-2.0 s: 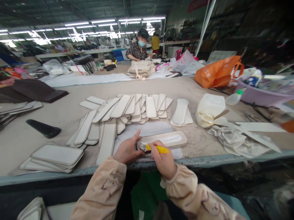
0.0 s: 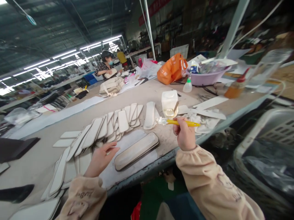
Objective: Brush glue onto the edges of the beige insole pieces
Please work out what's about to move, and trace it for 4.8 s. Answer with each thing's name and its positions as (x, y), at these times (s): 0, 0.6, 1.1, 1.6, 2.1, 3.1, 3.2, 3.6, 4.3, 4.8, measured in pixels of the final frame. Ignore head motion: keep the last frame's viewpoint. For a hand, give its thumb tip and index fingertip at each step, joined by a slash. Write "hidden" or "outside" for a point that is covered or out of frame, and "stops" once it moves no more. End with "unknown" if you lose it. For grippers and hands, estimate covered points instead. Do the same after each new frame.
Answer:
yellow glue brush: (179, 123) (192, 118) (190, 118) (172, 122) (161, 131) (158, 135) (158, 135) (158, 135) (157, 135) (137, 155)
thin cream lining strip: (149, 115) (149, 115) (149, 117) (136, 136) (138, 146) (142, 148) (142, 148) (142, 149) (139, 150) (138, 151)
right hand: (180, 118)/(176, 121) (191, 113)/(186, 117) (191, 113)/(186, 116) (165, 125)/(166, 120) (154, 133)/(156, 131) (154, 138)/(154, 134) (154, 138)/(155, 134) (153, 138)/(154, 134) (154, 138)/(153, 135) (137, 158)/(136, 157)

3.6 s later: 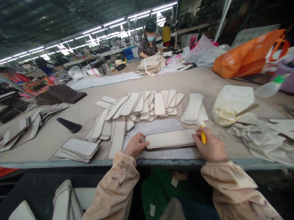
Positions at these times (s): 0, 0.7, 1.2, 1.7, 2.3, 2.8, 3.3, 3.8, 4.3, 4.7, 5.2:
yellow glue brush: (203, 134) (202, 133) (173, 144) (206, 131) (204, 130) (171, 141) (199, 137) (208, 132) (218, 132) (207, 133) (214, 132)
beige dark-edged insole piece: (170, 140) (170, 140) (170, 140) (170, 140) (170, 140) (170, 140) (170, 140) (172, 140) (170, 134) (166, 128) (172, 137)
thin cream lining strip: (170, 138) (167, 138) (167, 138) (167, 138) (167, 139) (167, 139) (166, 139) (172, 138) (172, 132) (169, 127) (174, 135)
left hand: (148, 143)/(145, 138) (149, 142)/(146, 138) (150, 142)/(147, 136) (150, 141)/(147, 136) (150, 142)/(147, 136) (150, 142)/(147, 136) (149, 142)/(148, 137) (147, 144)/(147, 137) (149, 139)/(151, 147) (153, 128)/(157, 129) (147, 133)/(147, 129)
right hand: (195, 135)/(197, 131) (196, 135)/(197, 131) (172, 146)/(171, 145) (196, 133)/(200, 129) (195, 133)/(198, 129) (171, 145)/(171, 141) (192, 139)/(194, 133) (192, 136)/(201, 130) (197, 131)/(216, 127) (192, 132)/(207, 127) (199, 131)/(212, 129)

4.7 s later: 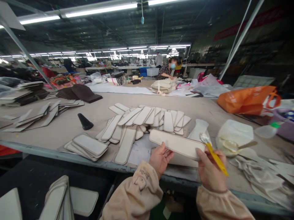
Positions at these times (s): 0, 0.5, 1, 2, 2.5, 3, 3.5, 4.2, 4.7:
yellow glue brush: (215, 156) (220, 158) (208, 155) (199, 157) (199, 159) (204, 160) (204, 160) (230, 160) (238, 158)
beige dark-edged insole piece: (177, 144) (180, 154) (175, 156) (169, 151) (171, 152) (168, 149) (167, 148) (170, 136) (166, 120)
thin cream lining strip: (177, 144) (180, 153) (175, 155) (170, 150) (171, 151) (168, 148) (167, 147) (171, 136) (166, 120)
left hand: (165, 142)/(168, 143) (157, 145)/(157, 141) (156, 153)/(155, 148) (152, 133)/(150, 129) (155, 133)/(155, 132) (151, 132)/(153, 131) (153, 132)/(156, 131) (178, 134)/(175, 130) (173, 115)/(168, 110)
right hand: (201, 152)/(214, 151) (206, 154)/(217, 154) (199, 154)/(204, 152) (189, 163)/(195, 158) (187, 160)/(194, 158) (191, 160)/(198, 158) (191, 160)/(198, 159) (221, 156)/(222, 158) (233, 155)/(227, 154)

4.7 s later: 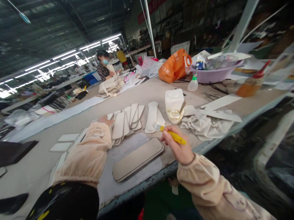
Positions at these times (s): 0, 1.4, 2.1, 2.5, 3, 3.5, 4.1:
yellow glue brush: (170, 133) (155, 144) (122, 179) (151, 151) (139, 173) (124, 172) (139, 165)
beige dark-edged insole piece: (138, 158) (149, 151) (150, 150) (149, 151) (149, 152) (149, 151) (146, 153)
left hand: (118, 118)/(113, 115) (121, 181)/(115, 161) (122, 182)/(112, 158) (123, 184)/(112, 158) (122, 184)/(112, 158) (123, 188)/(111, 159) (124, 184)/(112, 158)
right hand: (165, 134)/(164, 134) (149, 143)/(153, 144) (117, 177)/(120, 180) (145, 149)/(149, 153) (133, 170)/(137, 170) (122, 168)/(125, 171) (135, 161)/(137, 165)

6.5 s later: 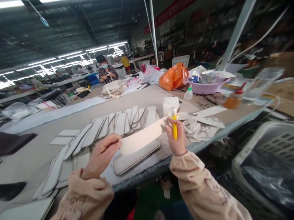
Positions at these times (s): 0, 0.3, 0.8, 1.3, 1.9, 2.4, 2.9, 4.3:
yellow glue brush: (175, 125) (161, 132) (155, 140) (156, 141) (155, 141) (158, 138) (160, 136) (151, 141)
thin cream lining strip: (143, 137) (134, 148) (136, 154) (137, 155) (137, 155) (136, 155) stops
left hand: (121, 141)/(121, 143) (113, 156)/(113, 158) (115, 163)/(115, 167) (115, 165)/(116, 168) (116, 169)/(114, 166) (117, 167)/(114, 165) stops
right hand: (167, 128)/(170, 122) (154, 136)/(158, 131) (151, 144)/(151, 140) (151, 145)/(152, 140) (150, 145)/(152, 140) (152, 143)/(154, 138) (154, 142)/(156, 136) (149, 146)/(146, 142)

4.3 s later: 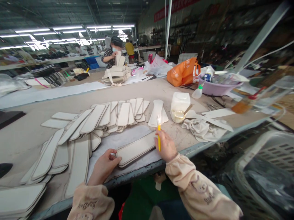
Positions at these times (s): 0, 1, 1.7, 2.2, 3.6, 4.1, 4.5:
yellow glue brush: (159, 134) (167, 133) (165, 140) stops
beige dark-edged insole piece: (138, 149) (137, 143) (131, 145) (131, 146) (128, 145) (132, 144) (132, 143)
thin cream lining strip: (138, 147) (137, 142) (131, 144) (131, 145) (128, 144) (132, 143) (132, 143)
left hand: (120, 156)/(117, 154) (115, 146)/(111, 145) (101, 137)/(102, 137) (101, 137)/(101, 137) (108, 135)/(111, 133) (123, 138)/(122, 136) (135, 140)/(132, 137)
right hand: (156, 140)/(154, 135) (160, 136)/(163, 131) (153, 141)/(161, 138) (153, 142)/(159, 139) stops

